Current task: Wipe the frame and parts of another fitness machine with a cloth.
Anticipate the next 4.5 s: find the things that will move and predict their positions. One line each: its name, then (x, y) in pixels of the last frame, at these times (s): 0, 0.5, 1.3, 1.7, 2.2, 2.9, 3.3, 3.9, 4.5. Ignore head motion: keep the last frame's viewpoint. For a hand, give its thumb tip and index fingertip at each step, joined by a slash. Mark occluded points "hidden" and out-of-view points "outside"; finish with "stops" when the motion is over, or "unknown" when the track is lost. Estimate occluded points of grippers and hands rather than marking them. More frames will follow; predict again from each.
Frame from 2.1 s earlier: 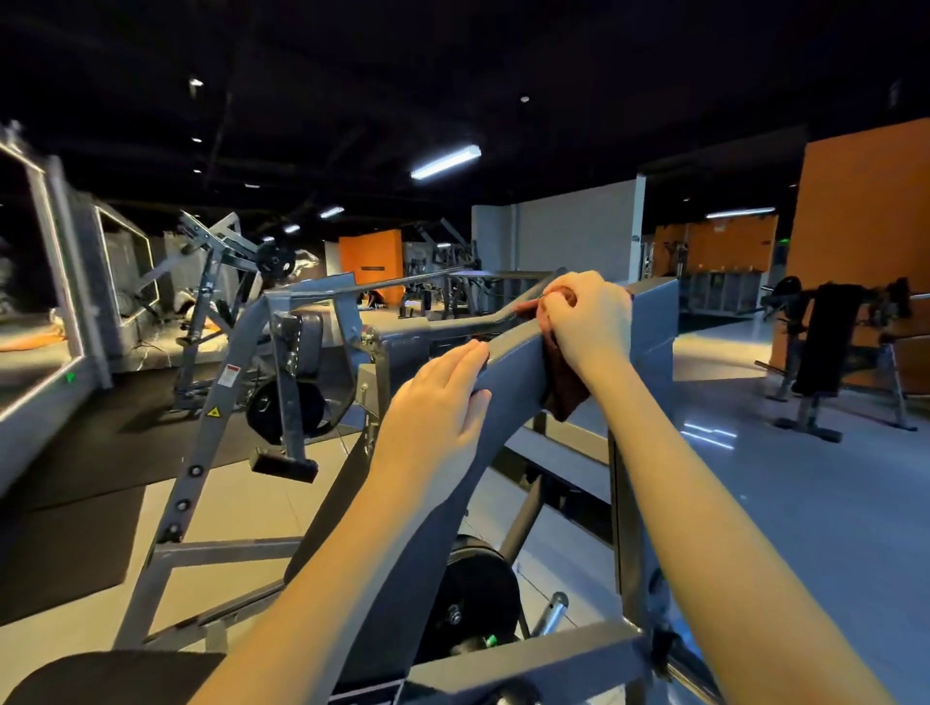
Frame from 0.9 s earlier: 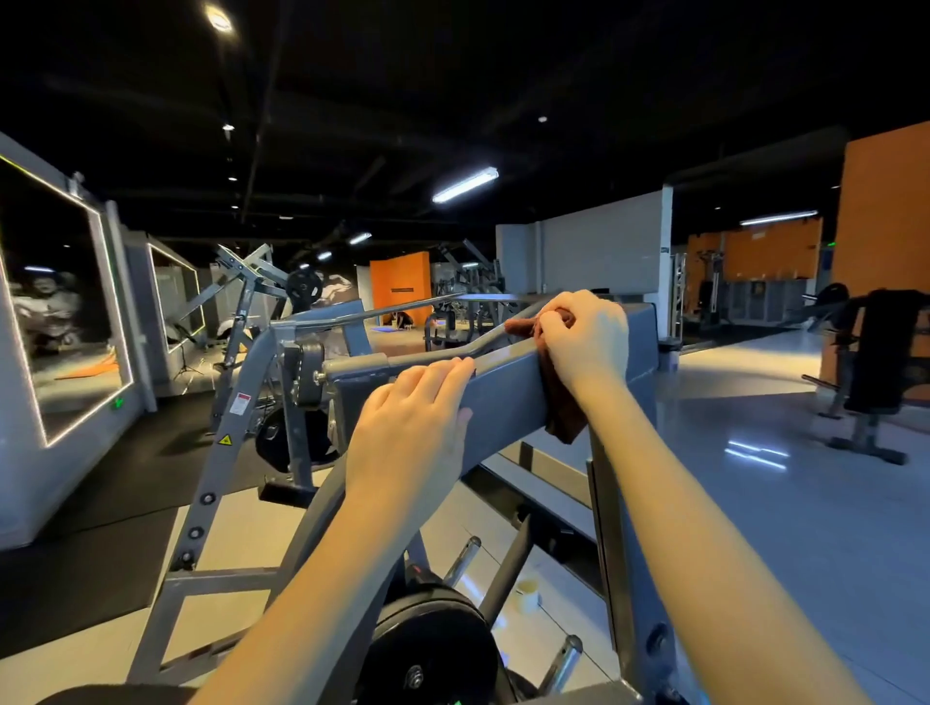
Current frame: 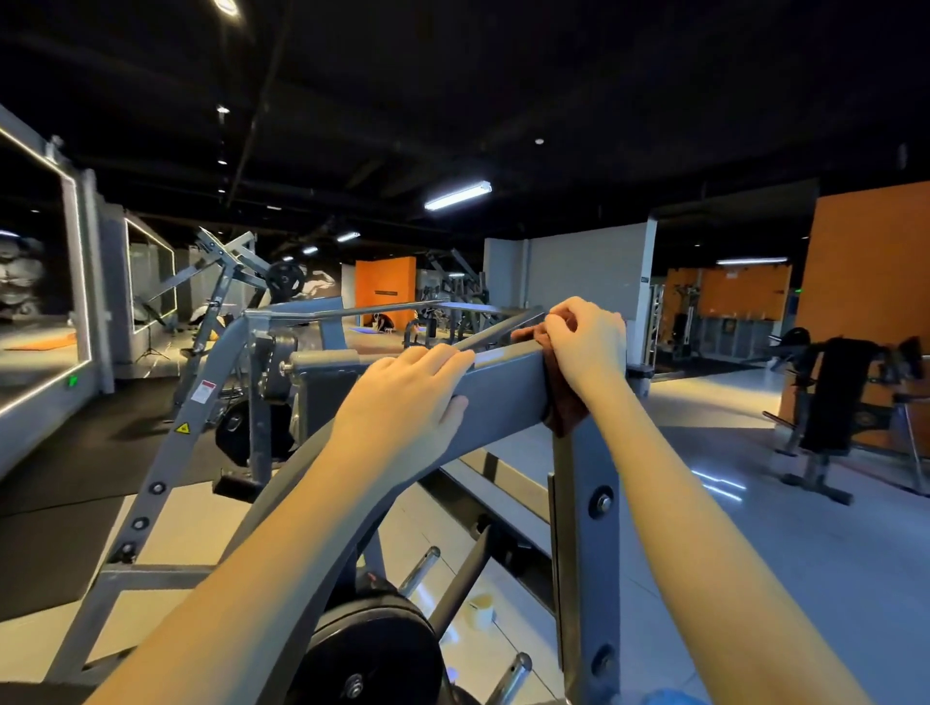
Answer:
reddish-brown cloth: (559, 378) (546, 386) (523, 390) (494, 402) (451, 419) (351, 458) (310, 481) (246, 554) (203, 605)
left hand: (469, 388)/(477, 343) (466, 397)/(467, 360) (455, 399)/(460, 359) (400, 436)/(394, 383) (392, 445)/(391, 390) (228, 590)/(254, 511) (191, 640)/(232, 557) outside/(200, 657) outside
right hand: (556, 311)/(550, 319) (540, 325)/(536, 324) (513, 327)/(507, 331) (487, 330)/(484, 334) (439, 345)/(444, 346) (318, 402)/(340, 396) (283, 439)/(300, 426) (220, 562)/(244, 499) (178, 627)/(217, 557)

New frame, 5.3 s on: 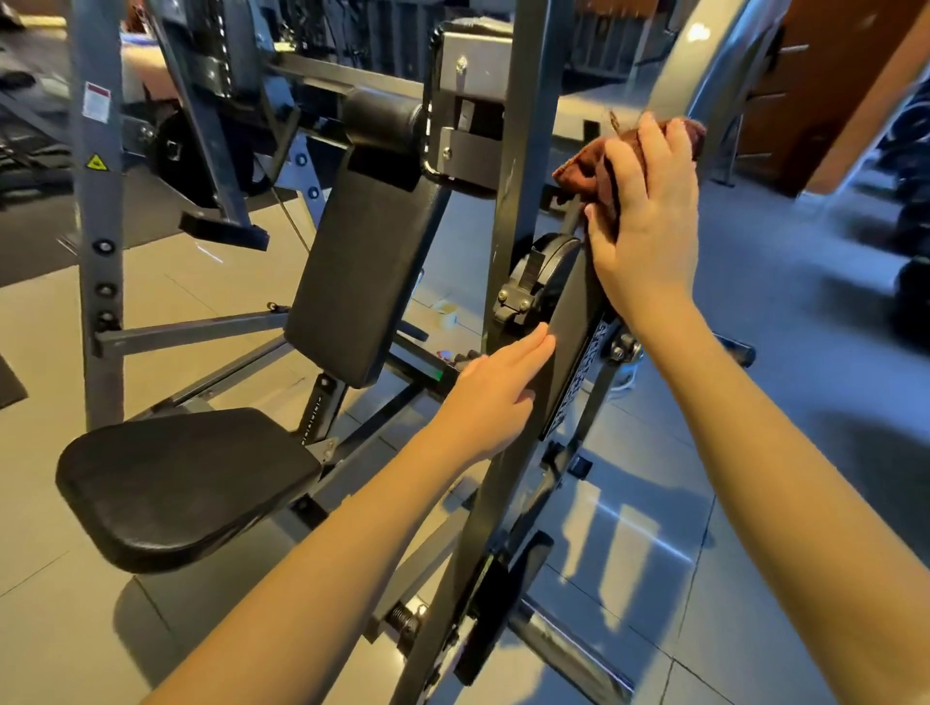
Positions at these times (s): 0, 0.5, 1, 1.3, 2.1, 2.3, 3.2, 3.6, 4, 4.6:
reddish-brown cloth: (610, 172) (602, 192) (601, 214) (588, 228) (639, 151) (656, 120) (663, 121) (678, 106) (666, 112) (624, 256)
left hand: (528, 387)/(551, 326) (520, 331)/(550, 288) (520, 321)/(549, 274) (524, 305)/(551, 255) (544, 293)/(568, 250) (539, 277)/(568, 247) (551, 300)/(566, 252) (551, 299)/(568, 252) (545, 298)/(565, 246) (534, 291)/(558, 248)
right hand: (592, 202)/(614, 140) (589, 220)/(627, 157) (595, 244)/(614, 171) (580, 256)/(597, 192) (641, 162)/(658, 102) (647, 145)/(662, 88) (631, 166)/(660, 117) (652, 127)/(672, 107) (640, 139)/(652, 127) (587, 268)/(602, 255)

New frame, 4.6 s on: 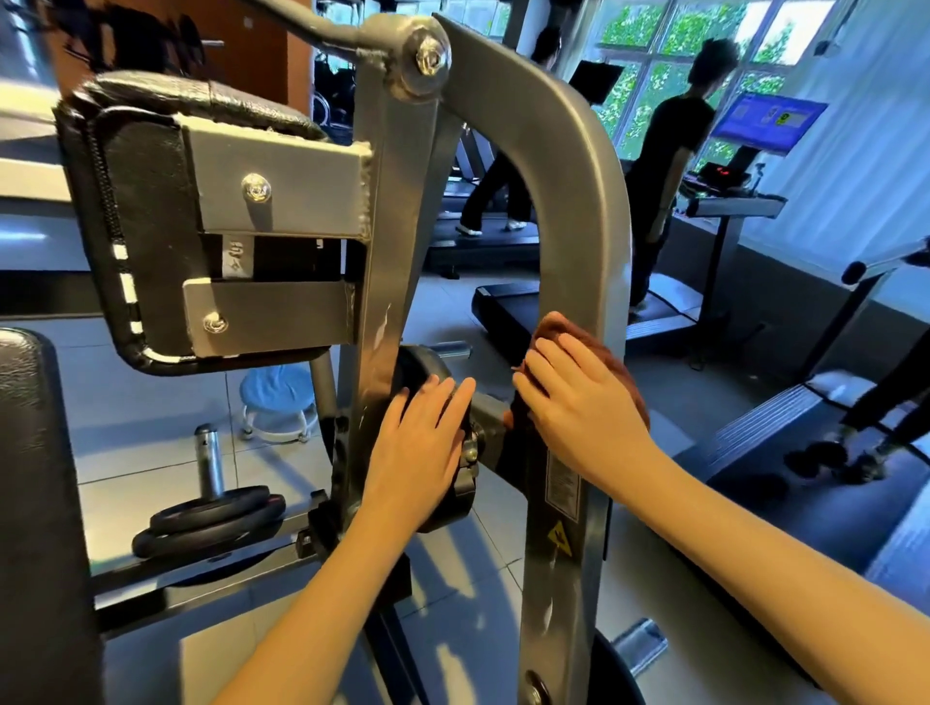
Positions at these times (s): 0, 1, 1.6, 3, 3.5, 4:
reddish-brown cloth: (574, 366) (566, 396) (559, 422) hidden (556, 549) (551, 528)
left hand: (456, 435)/(461, 378) (445, 468)/(448, 411) (460, 473)/(444, 412) unknown
right hand: (535, 390)/(532, 369) (544, 412)/(535, 388) (543, 460)/(536, 424) unknown

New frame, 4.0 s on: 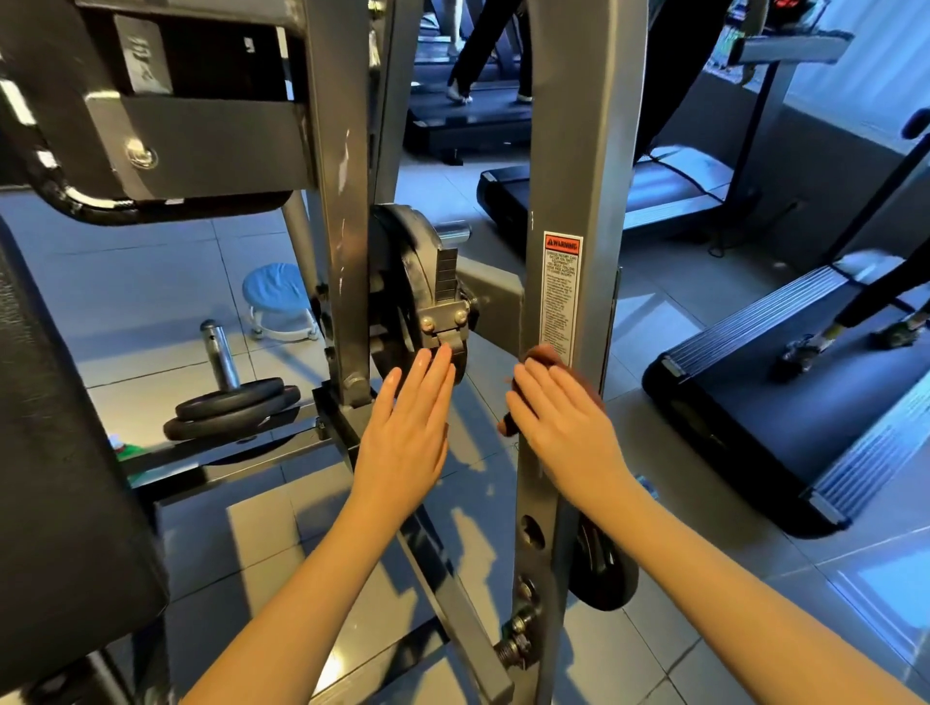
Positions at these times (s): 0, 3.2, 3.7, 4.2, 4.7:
reddish-brown cloth: (546, 390) (527, 440) (526, 410) (491, 488) (517, 491)
left hand: (436, 421)/(439, 356) (409, 484)/(385, 430) stops
right hand: (542, 428)/(523, 395) (509, 456)/(509, 443) (539, 448)/(519, 411) (494, 491)/(485, 458) (530, 498)/(529, 483)

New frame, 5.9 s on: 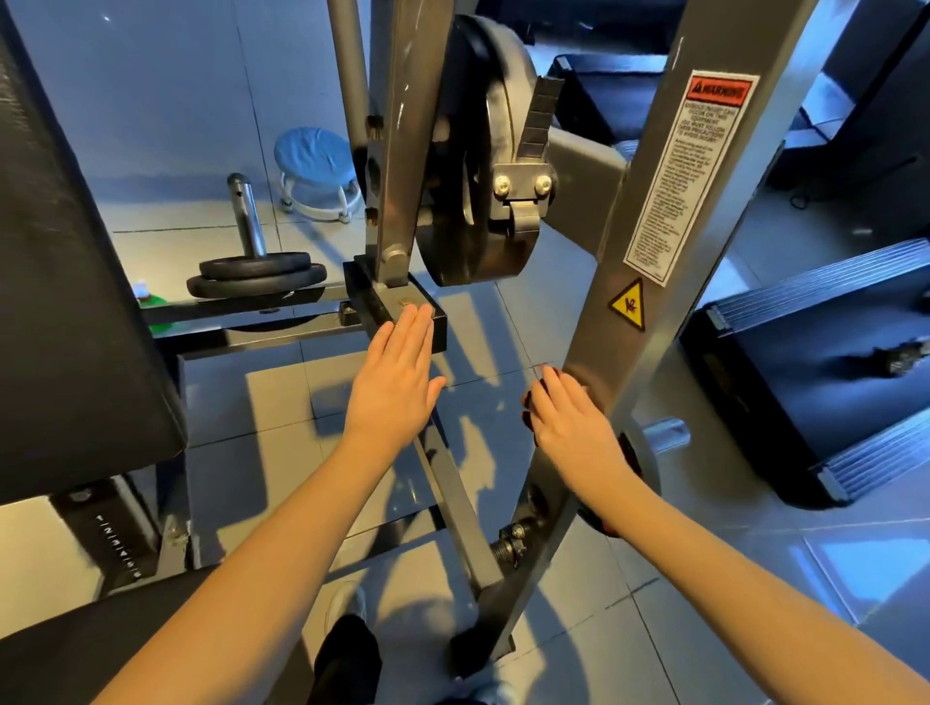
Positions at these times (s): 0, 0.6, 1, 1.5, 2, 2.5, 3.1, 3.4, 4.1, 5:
reddish-brown cloth: (546, 398) (546, 389) (548, 410) (555, 353) (554, 357) (522, 289) outside outside outside outside
left hand: (445, 370)/(425, 309) (443, 371)/(424, 307) (444, 369)/(425, 306) (445, 370)/(423, 307) (442, 369)/(424, 313) (417, 286)/(409, 231) outside unknown
right hand: (560, 428)/(553, 398) (558, 405)/(556, 377) (561, 428)/(557, 404) (569, 377)/(558, 341) (570, 374)/(562, 355) (523, 304)/(521, 262) outside outside outside outside

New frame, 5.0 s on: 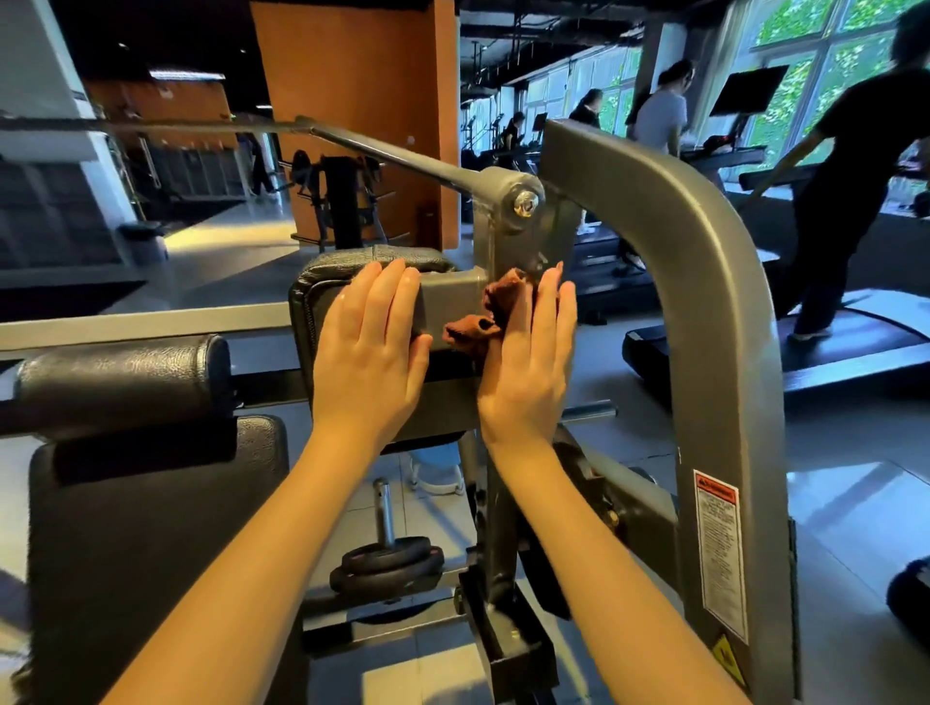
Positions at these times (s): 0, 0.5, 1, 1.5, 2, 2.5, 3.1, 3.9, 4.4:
reddish-brown cloth: (497, 310) (490, 386) (495, 424) (488, 426) (490, 387) (489, 393) (487, 487) (489, 517) (486, 509)
left hand: (423, 328)/(400, 265) (425, 330)/(398, 265) (426, 330)/(397, 267) (423, 332)/(398, 265) (416, 439)/(400, 377) stops
right hand: (501, 328)/(532, 286) (487, 392)/(520, 349) (497, 434)/(502, 394) (497, 430)/(512, 394) (500, 396)/(521, 355) (504, 395)/(516, 359) (497, 492)/(513, 450) (490, 527)/(494, 490) (486, 511)/(497, 478)

